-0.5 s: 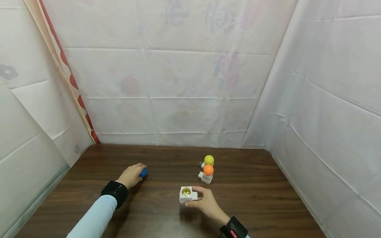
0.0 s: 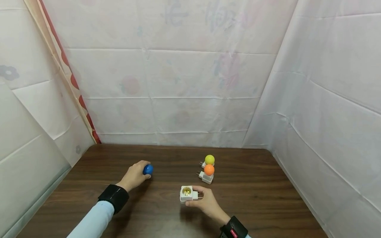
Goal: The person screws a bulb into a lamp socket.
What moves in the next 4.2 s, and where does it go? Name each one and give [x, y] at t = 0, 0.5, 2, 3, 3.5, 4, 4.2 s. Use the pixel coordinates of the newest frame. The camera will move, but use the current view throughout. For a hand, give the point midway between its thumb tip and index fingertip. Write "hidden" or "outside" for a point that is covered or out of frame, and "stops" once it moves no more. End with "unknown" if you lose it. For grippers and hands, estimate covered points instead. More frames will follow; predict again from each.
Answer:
blue light bulb: [148, 170] [159, 169] [184, 184] stops
left hand: [144, 170] [156, 169] [182, 185] stops

